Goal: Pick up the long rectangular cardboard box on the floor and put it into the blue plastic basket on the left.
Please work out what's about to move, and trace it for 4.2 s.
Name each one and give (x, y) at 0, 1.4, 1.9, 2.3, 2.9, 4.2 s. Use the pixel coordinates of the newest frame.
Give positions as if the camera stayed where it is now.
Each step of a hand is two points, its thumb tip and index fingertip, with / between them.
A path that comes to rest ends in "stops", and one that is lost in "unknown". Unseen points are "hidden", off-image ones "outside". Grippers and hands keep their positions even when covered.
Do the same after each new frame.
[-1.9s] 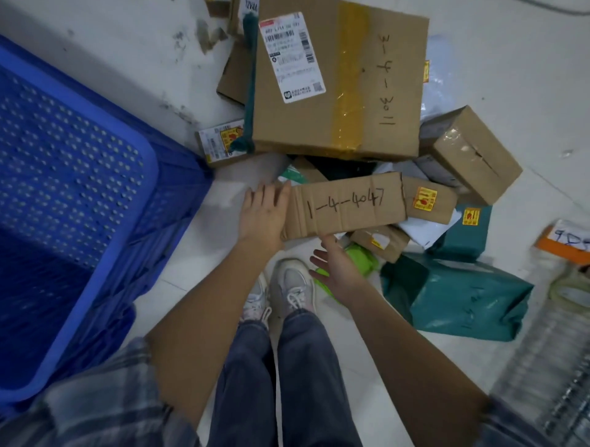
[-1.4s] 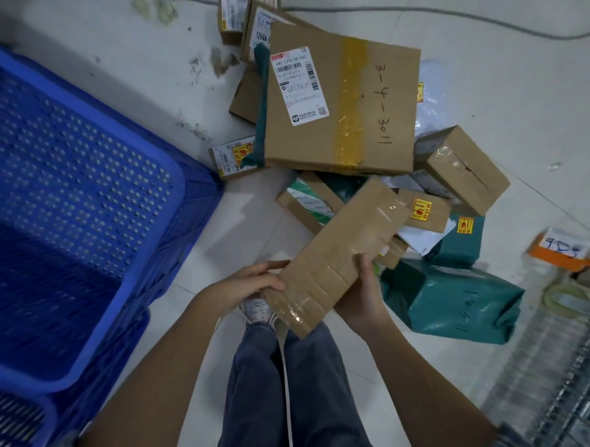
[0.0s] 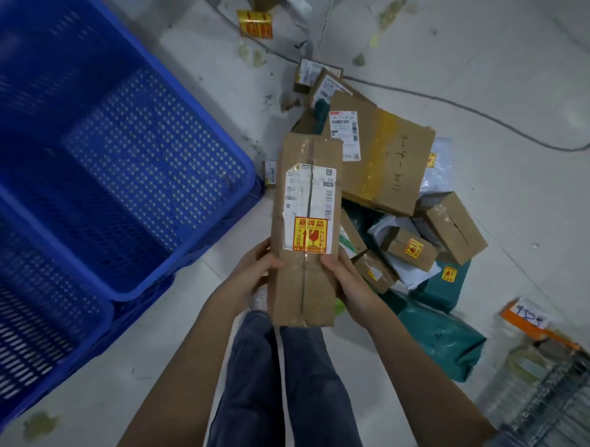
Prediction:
long rectangular cardboard box: (306, 230) outside (23, 318) (30, 325) (41, 321) (41, 321)
left hand: (289, 265)/(287, 239) outside (28, 342)/(24, 340) (46, 343)/(34, 341) (50, 351)/(62, 358) (156, 342)/(155, 355)
right hand: (316, 253)/(319, 236) outside (36, 331)/(43, 312) (56, 337)/(56, 319) (63, 340)/(77, 338) (292, 368)/(287, 372)

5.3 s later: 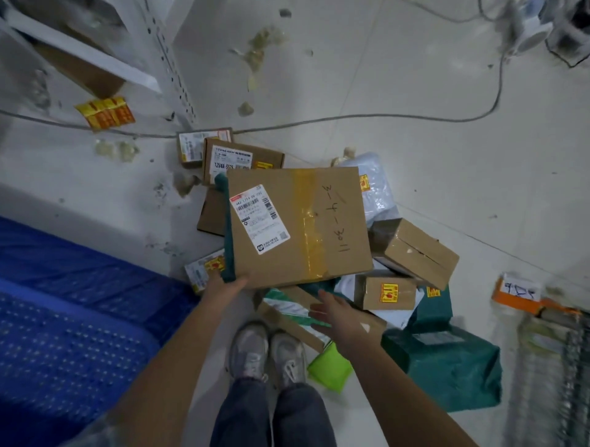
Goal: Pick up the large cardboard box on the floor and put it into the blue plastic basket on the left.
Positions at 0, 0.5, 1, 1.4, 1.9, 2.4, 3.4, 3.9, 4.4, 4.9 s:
large cardboard box with yellow tape: (300, 227) (304, 226) (307, 257) (304, 290) (258, 270) (277, 310) outside outside outside outside
left hand: (252, 274)/(238, 268) (267, 277)/(254, 269) (255, 298)/(231, 284) (232, 253)/(240, 261) (191, 299)/(200, 286) (93, 354)/(106, 322) outside outside outside outside
right hand: (318, 291)/(316, 297) (304, 279)/(299, 286) (337, 286)/(344, 285) (374, 317)/(354, 293) (393, 342)/(362, 318) (384, 387)/(356, 324) outside outside outside outside

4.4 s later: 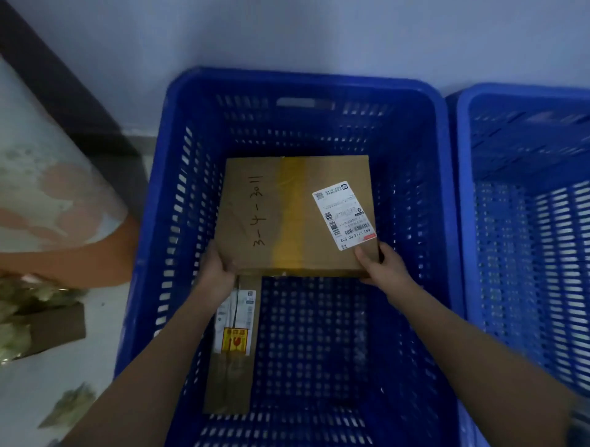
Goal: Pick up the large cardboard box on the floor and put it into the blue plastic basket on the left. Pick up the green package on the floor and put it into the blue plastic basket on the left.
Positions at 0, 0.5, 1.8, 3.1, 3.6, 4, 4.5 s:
large cardboard box with yellow tape: (296, 216) (289, 209) (331, 225) stops
left hand: (233, 258)/(216, 237) (244, 254)/(234, 242) (344, 369)/(335, 371) outside outside outside outside
right hand: (356, 246)/(362, 238) (345, 252)/(347, 233) outside outside outside outside outside

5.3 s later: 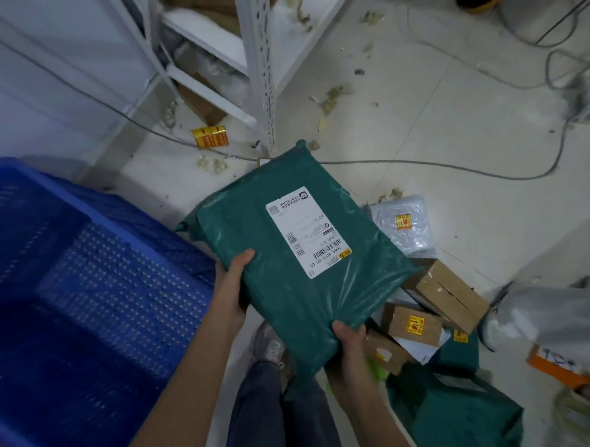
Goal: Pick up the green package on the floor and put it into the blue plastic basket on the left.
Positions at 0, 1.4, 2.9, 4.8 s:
flat green package with white label: (300, 258) outside outside outside
left hand: (254, 249)/(245, 241) outside outside outside
right hand: (323, 324)/(335, 300) outside outside outside

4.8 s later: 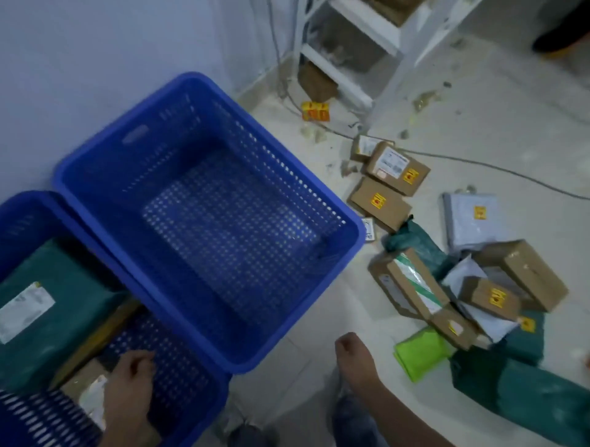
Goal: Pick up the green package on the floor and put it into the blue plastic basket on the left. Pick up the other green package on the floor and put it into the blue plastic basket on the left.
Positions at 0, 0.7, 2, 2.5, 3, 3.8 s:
green package with scribbled label: hidden hidden (561, 407) (539, 406) (555, 432) (544, 385)
left hand: (146, 358)/(157, 356) (422, 316)/(424, 323) (522, 399)/(501, 386) (509, 389)/(507, 384) (532, 408)/(504, 388) (505, 350)/(484, 351)
right hand: (337, 342)/(337, 352) (491, 376)/(495, 378) outside (588, 437)/(578, 445) outside outside/(589, 394)

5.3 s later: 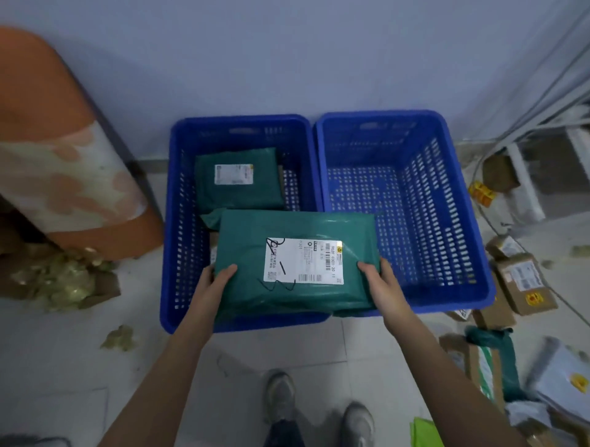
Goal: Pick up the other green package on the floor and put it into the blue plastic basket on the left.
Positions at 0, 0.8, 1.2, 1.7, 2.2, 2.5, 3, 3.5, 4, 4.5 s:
green package with scribbled label: (297, 263) (247, 243) (264, 254) (257, 260) (255, 263) (247, 263) (251, 260) stops
left hand: (235, 262)/(226, 259) (228, 278)/(224, 286) (273, 288)/(270, 297) (245, 279)/(247, 286) (249, 279)/(241, 249) (237, 279)/(232, 249) (239, 283)/(227, 277) (272, 286)/(262, 283) (371, 342)/(367, 334) (476, 399)/(463, 390)
right hand: (361, 260)/(367, 249) (276, 200)/(275, 187) (278, 211)/(269, 204) (266, 233)/(257, 223) (265, 275)/(276, 265) (257, 276)/(268, 263) (273, 287)/(279, 283) (325, 305)/(319, 304) (426, 436)/(429, 440) outside

